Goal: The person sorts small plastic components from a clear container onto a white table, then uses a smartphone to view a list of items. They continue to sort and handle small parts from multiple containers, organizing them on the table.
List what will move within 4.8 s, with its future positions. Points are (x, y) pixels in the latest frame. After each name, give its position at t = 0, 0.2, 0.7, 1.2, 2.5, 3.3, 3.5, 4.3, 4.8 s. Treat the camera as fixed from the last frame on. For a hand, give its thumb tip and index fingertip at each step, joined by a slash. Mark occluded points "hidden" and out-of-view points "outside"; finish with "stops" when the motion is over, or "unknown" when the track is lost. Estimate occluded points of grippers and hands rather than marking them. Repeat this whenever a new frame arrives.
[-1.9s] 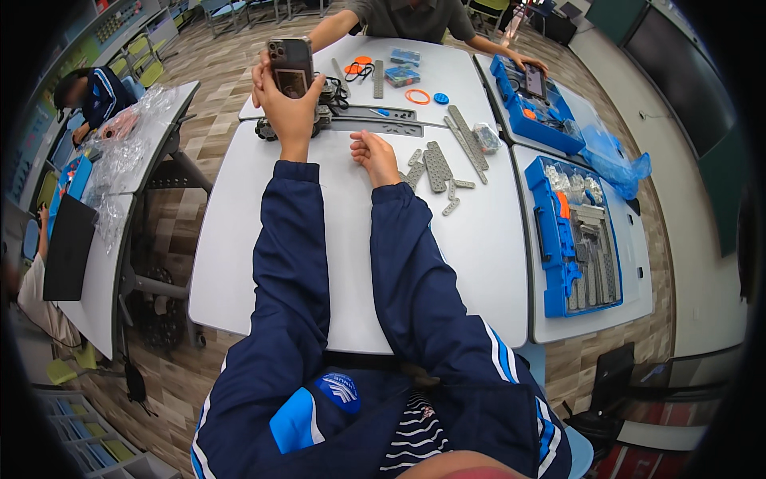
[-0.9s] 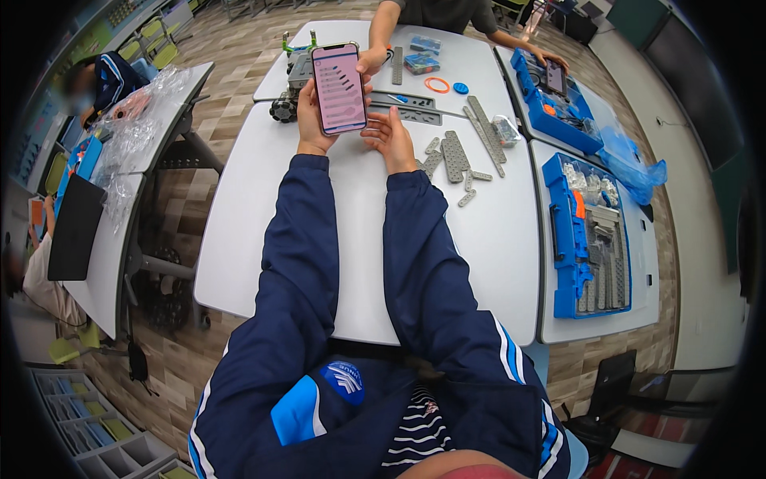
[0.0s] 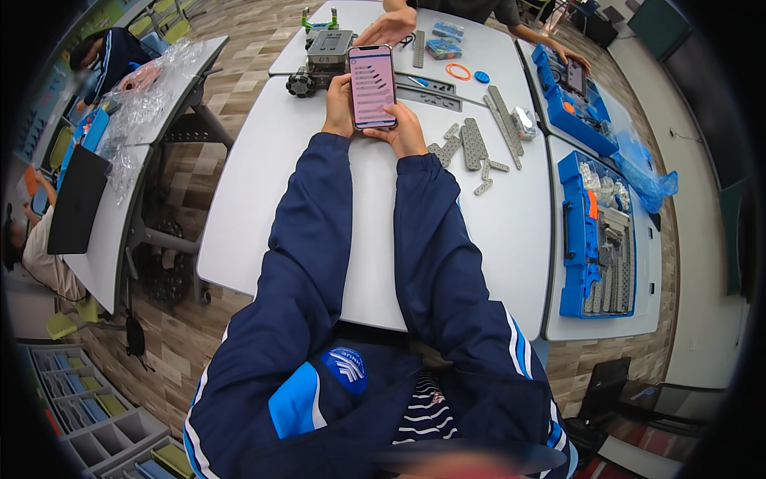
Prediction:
smartphone with pink screen: (372, 87) (372, 87) (332, 92) (331, 96) (334, 90) stops
clear box of blue and black pins: (449, 31) (449, 31) (449, 31) (449, 31) (449, 31) (459, 46) (459, 47) (466, 51) (422, 148)
left hand: (346, 74)/(371, 73) (347, 75)/(371, 74) (309, 79)/(328, 75) (307, 82)/(327, 80) (328, 141)/(320, 110) (441, 189)/(437, 139) (441, 188)/(438, 141) (458, 168)/(451, 119) (397, 154)/(400, 117)
right hand: (387, 105)/(374, 99) (387, 104)/(374, 99) (371, 100)/(361, 106) (368, 112)/(361, 114) (420, 82)/(407, 83) (470, 53)/(474, 40) (473, 54)/(474, 47) (507, 70)/(506, 65) (479, 173)/(470, 171)

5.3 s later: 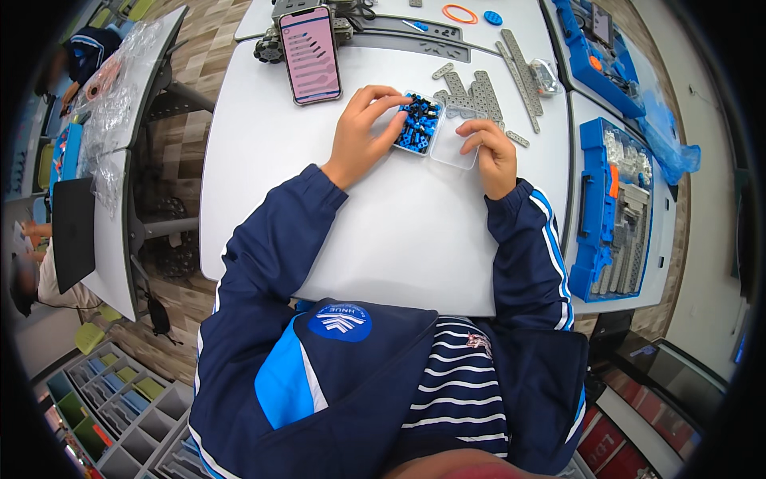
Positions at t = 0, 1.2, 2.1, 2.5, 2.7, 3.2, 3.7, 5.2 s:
bunch of small black pins: hidden hidden hidden (407, 62) (417, 48) (409, 34) (405, 33) hidden
left hand: (400, 117)/(408, 102) (407, 143)/(407, 131) (406, 124)/(402, 122) (404, 64)/(407, 72) (418, 53)/(421, 60) (411, 38)/(419, 41) (408, 38)/(413, 37) (403, 35)/(415, 37)
right hand: (482, 149)/(466, 151) (480, 150)/(464, 149) (481, 152)/(464, 150) (478, 145)/(468, 141) (447, 135)/(446, 131) (415, 141)/(411, 133) (419, 143)/(420, 134) (421, 142)/(422, 134)

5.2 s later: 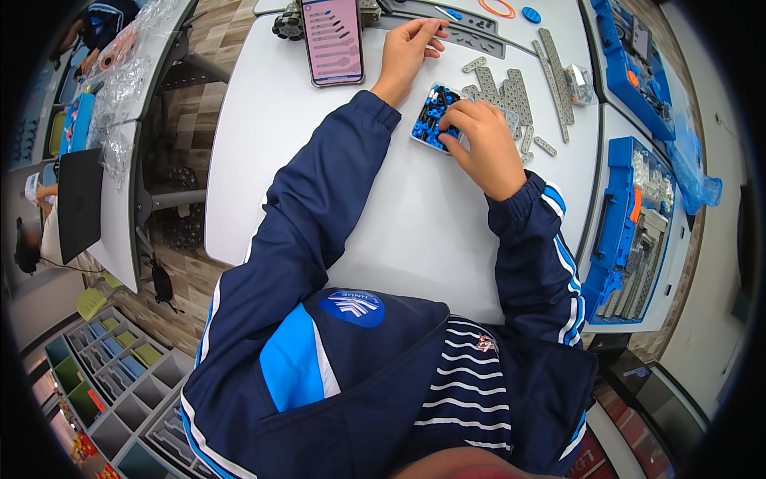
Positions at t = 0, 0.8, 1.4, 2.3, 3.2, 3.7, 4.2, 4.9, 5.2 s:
bunch of small black pins: hidden (441, 24) (442, 23) (473, 29) (477, 31) hidden hidden hidden hidden
left hand: (435, 22)/(448, 25) (448, 34)/(449, 28) (449, 33)/(448, 28) (478, 38)/(473, 34) (481, 40)/(472, 36) (452, 14)/(455, 22) (436, 21)/(449, 28) (431, 15)/(450, 17) (431, 15)/(449, 14)
right hand: (445, 138)/(446, 129) (445, 139)/(446, 130) (445, 138)/(447, 129) (332, 81)/(335, 49) (340, 70)/(335, 48) (336, 122)/(327, 100) (489, 123)/(487, 109) (456, 101)/(450, 91) (447, 92)/(450, 93)

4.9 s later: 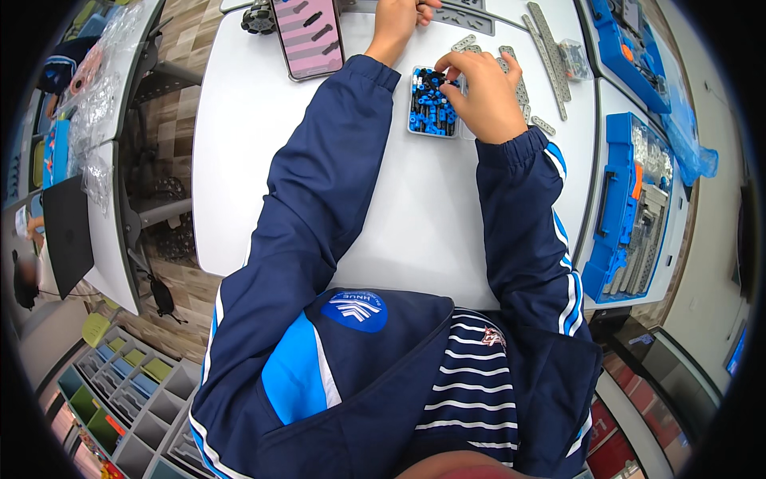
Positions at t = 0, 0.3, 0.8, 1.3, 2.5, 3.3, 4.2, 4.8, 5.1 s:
bunch of small black pins: hidden hidden hidden hidden (451, 20) (442, 7) (410, 3) (412, 10) (412, 11)
left hand: outside outside outside outside outside/(476, 11) (443, 0)/outside outside (418, 2)/outside (418, 2)/outside
right hand: (446, 83)/(439, 73) (436, 74)/(439, 75) (422, 75)/(431, 78) (482, 40)/(478, 33) (455, 71)/(456, 62) (451, 99)/(448, 89) (427, 104)/(421, 96) (412, 115)/(422, 105) (416, 121)/(421, 118)

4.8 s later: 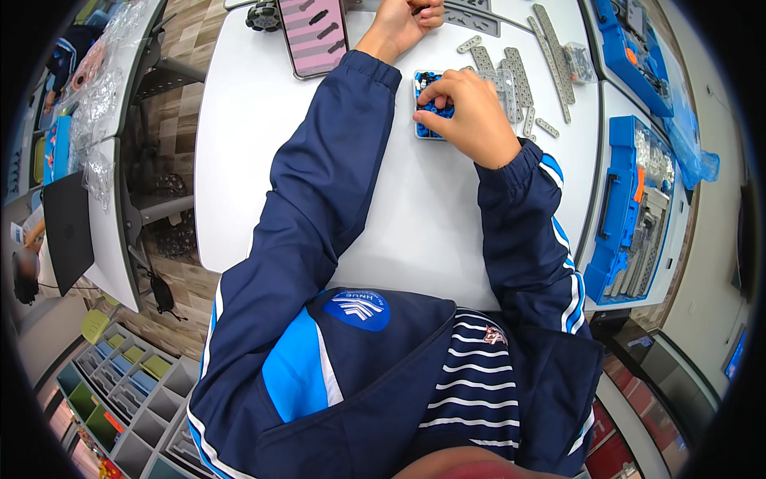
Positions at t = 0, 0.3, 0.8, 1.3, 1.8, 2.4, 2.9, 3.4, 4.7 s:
bunch of small black pins: (418, 10) (418, 10) (424, 13) (442, 31) (439, 31) (436, 32) (438, 26) (437, 16) (428, 18)
left hand: (424, 1)/outside (424, 2)/outside outside/(444, 2) (469, 19)/(472, 36) (456, 8)/(458, 21) (466, 13)/(466, 36) (452, 3)/(466, 25) outside (445, 16)/outside
right hand: (418, 115)/(427, 105) (421, 121)/(426, 118) (441, 90)/(449, 82) (466, 50)/(468, 37) (443, 95)/(439, 79) (443, 79)/(443, 69) (460, 68)/(464, 63) (454, 90)/(451, 82) (473, 102)/(466, 101)

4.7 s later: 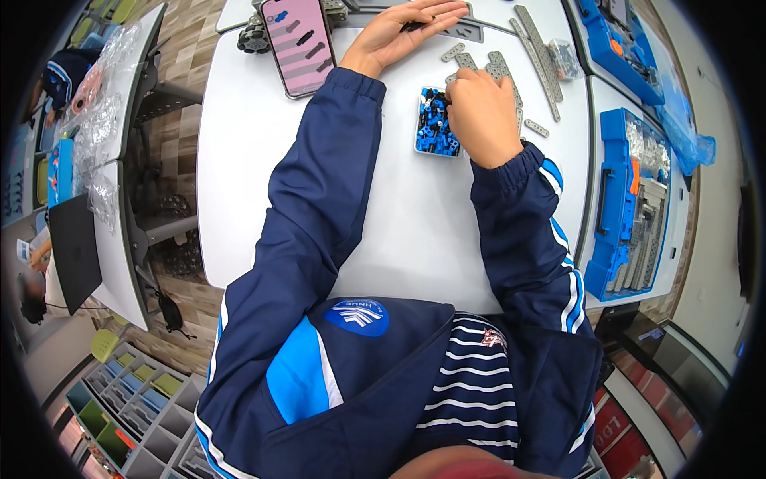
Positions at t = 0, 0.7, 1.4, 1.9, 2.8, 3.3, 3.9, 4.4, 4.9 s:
clear box of blue and black pins: (437, 122) (437, 122) (437, 122) (437, 122) (437, 122) (435, 117) (465, 80) (528, 58) (531, 60)
small clear box of metal parts: (564, 60) (564, 60) (564, 60) (564, 60) (564, 60) (564, 60) (560, 56) (589, 62) (471, 159)
left hand: (427, 22)/(452, 1) outside/(420, 7) outside (368, 84)/(366, 48) (315, 103)/(309, 76) (435, 155)/(428, 71) (474, 117)/(450, 40) (538, 92)/(514, 27) (451, 179)/(472, 126)
right hand: (461, 105)/(454, 104) (456, 95)/(459, 92) (411, 19)/(415, 12) (520, 73)/(509, 67) (520, 133)/(515, 128) (488, 161)/(493, 115) (546, 61)/(574, 57) (572, 64)/(602, 62) (480, 178)/(487, 133)

